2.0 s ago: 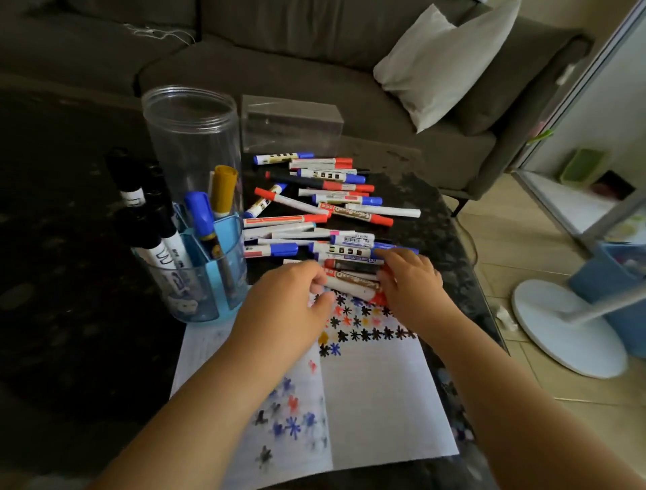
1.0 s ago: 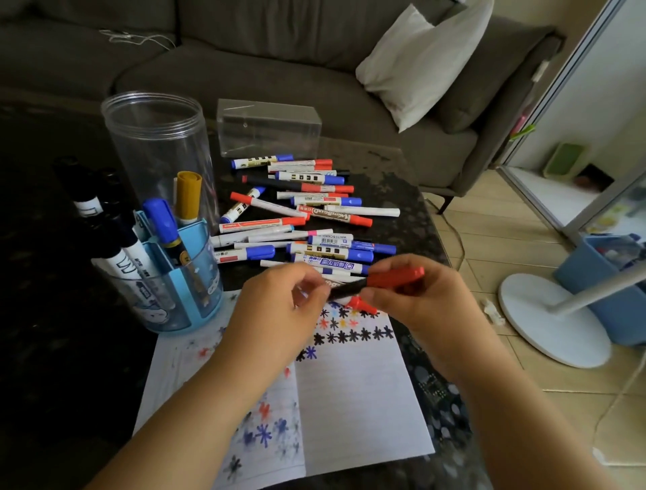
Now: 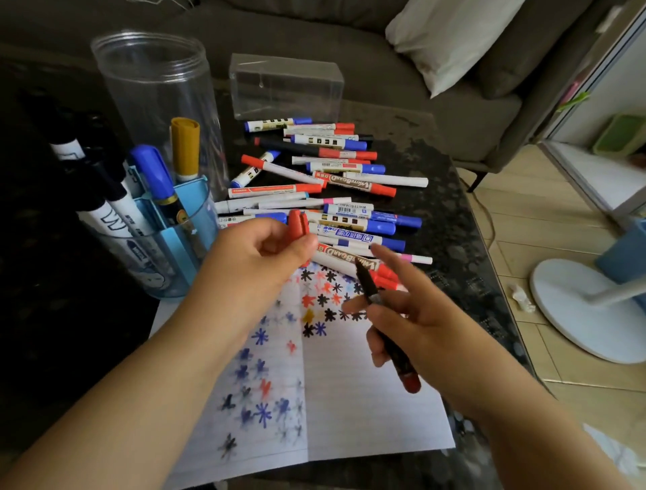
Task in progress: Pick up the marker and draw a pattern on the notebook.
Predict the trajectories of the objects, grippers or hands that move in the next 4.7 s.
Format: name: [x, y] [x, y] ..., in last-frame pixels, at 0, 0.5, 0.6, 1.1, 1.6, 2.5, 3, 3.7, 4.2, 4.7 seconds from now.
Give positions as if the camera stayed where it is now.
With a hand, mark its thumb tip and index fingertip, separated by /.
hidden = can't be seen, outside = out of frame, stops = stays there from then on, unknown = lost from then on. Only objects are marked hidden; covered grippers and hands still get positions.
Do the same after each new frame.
black marker with red cap: [386, 328] [407, 315] [395, 323] [371, 346] [376, 345] [426, 290] [447, 279] [487, 299] hidden hidden
left hand: [320, 232]/[316, 239] [320, 304]/[310, 284] [321, 307]/[313, 289] [318, 310]/[318, 285] [318, 310]/[313, 292] [330, 268]/[347, 277] [376, 291]/[380, 315] [354, 252]/[353, 211] unknown
right hand: [364, 303]/[357, 250] [380, 272]/[366, 298] [363, 284]/[360, 311] [334, 320]/[356, 338] [335, 321]/[358, 339] [406, 261]/[416, 285] [435, 234]/[419, 268] [428, 253]/[412, 258] unknown

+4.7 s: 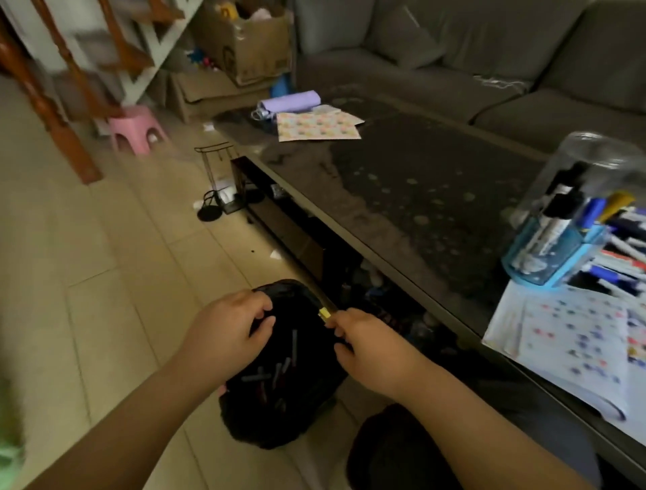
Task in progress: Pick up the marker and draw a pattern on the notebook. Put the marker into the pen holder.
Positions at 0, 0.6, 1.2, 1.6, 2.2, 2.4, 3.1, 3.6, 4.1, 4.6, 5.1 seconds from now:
left hand: [275, 319]/[273, 309] [571, 319]/[575, 309] outside outside outside outside outside outside outside outside outside
right hand: [334, 339]/[323, 314] [621, 337]/[615, 308] outside outside outside outside outside outside outside outside outside

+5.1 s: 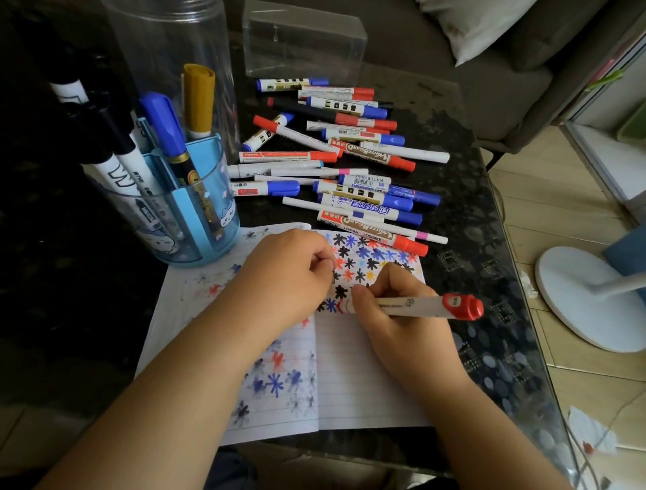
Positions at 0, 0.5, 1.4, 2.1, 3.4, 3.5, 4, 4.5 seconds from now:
white marker with stepped red cap: [414, 306] [406, 287] [411, 241] [234, 72] [184, 169] stops
red whiteboard marker with brown label: [371, 232] [371, 232] [371, 232] hidden [389, 239] [403, 218] [398, 291] [386, 246]
left hand: [329, 259]/[343, 263] [373, 237]/[388, 238] [395, 209]/[426, 223] [160, 238]/[160, 204] [368, 222]/[378, 220] [370, 216]/[380, 212] [387, 200]/[421, 223] [385, 212]/[408, 230]
right hand: [354, 289]/[378, 314] [385, 267]/[397, 241] [389, 257]/[395, 226] [216, 89]/[220, 113] [395, 248]/[397, 236] [412, 222]/[422, 213] [397, 227]/[360, 255] [377, 236]/[379, 268]

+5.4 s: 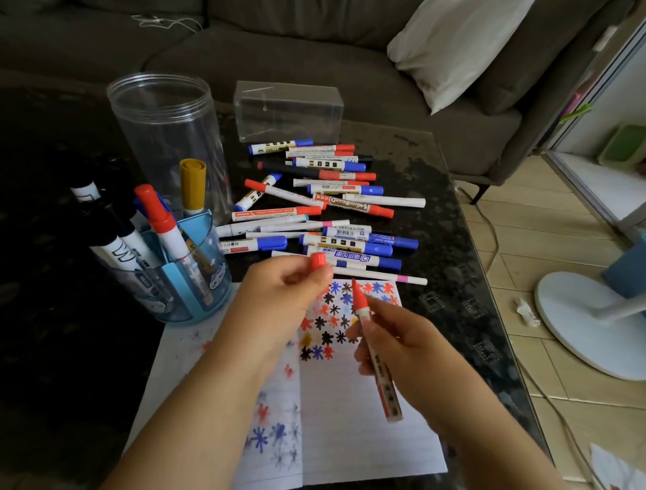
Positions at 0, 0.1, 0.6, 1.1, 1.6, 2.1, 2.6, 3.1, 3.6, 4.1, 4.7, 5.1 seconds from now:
red whiteboard marker with brown label: [376, 351] [379, 349] [414, 347] [412, 356] [413, 359] [407, 359] [435, 343] [468, 309] [459, 316] [350, 276] [237, 210] [181, 201]
left hand: [337, 261]/[339, 261] [335, 275]/[337, 276] [329, 313]/[324, 305] [330, 330]/[330, 317] [331, 331]/[332, 319] [334, 330]/[333, 318] [340, 307]/[334, 300] [361, 304]/[368, 285] [402, 307]/[404, 330] [343, 258]/[338, 271] [132, 310]/[129, 260] [135, 306]/[146, 261]
right hand: [360, 316]/[345, 307] [366, 315]/[355, 282] [378, 310]/[357, 333] [352, 331]/[373, 353] [356, 341]/[379, 361] [350, 344]/[376, 365] [377, 314]/[390, 331] [432, 284]/[445, 309] [421, 292]/[452, 323] [425, 272]/[443, 249] [229, 206]/[237, 219] [169, 201]/[183, 214]

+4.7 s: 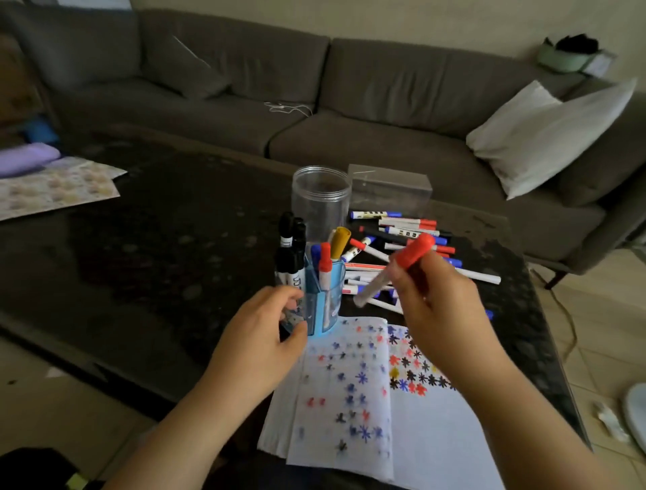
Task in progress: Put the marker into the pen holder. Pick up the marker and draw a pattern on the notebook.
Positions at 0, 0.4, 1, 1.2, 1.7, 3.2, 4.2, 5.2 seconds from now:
red whiteboard marker with brown label: [394, 270] [341, 256] [321, 291] stops
white marker with blue cap: [434, 316] [434, 316] [434, 316] [434, 316] [431, 319] [487, 403] [496, 417] [493, 414]
left hand: [306, 318]/[308, 287] [300, 316]/[311, 289] [375, 317]/[380, 309] [416, 316]/[418, 308] [426, 323]/[428, 312] [474, 329]/[493, 355] [429, 339]/[426, 333] [430, 373]/[423, 364]
right hand: [389, 266]/[393, 275] [336, 255]/[338, 263] [401, 331]/[394, 309] [454, 341]/[456, 318] [457, 330]/[457, 317] [473, 339]/[459, 359] [479, 372]/[457, 357] [444, 385]/[462, 405]

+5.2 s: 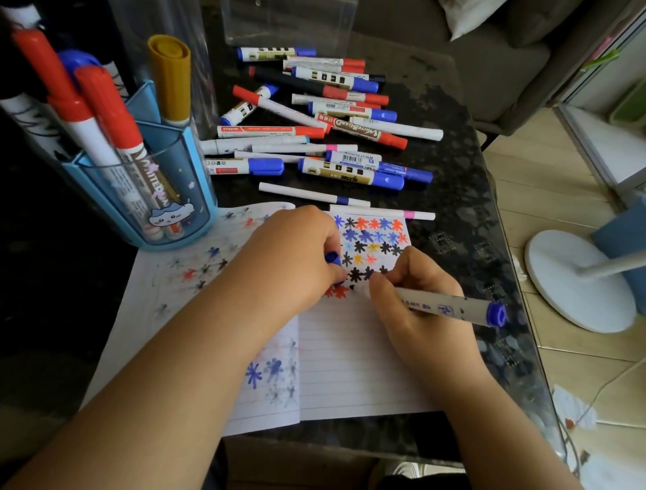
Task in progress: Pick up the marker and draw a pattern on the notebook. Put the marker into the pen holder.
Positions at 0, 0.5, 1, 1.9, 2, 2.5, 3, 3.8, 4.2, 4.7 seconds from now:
white marker with blue cap: [432, 303] [437, 301] [441, 300] [524, 254] [526, 259] [493, 266] [396, 220] [140, 7] [142, 137] [142, 137]
blue pen holder: [139, 180] [139, 180] [139, 180] [139, 180] [139, 180] [139, 180] [139, 180] [132, 181] [126, 188] [133, 184]
left hand: [353, 266]/[344, 255] [352, 265]/[341, 255] [349, 265]/[343, 254] [415, 244]/[424, 263] [418, 243]/[430, 270] [407, 248]/[420, 266] [361, 192]/[361, 204] [81, 197]/[58, 132] [76, 201]/[55, 147] [266, 198]/[273, 182]
right hand: [371, 279]/[394, 300] [375, 278]/[398, 300] [380, 275]/[405, 300] [466, 228]/[495, 263] [462, 233]/[495, 265] [434, 234]/[465, 271] [397, 247]/[392, 282] [138, 3]/[150, 25] [134, 148]/[144, 141] [352, 206]/[350, 179]

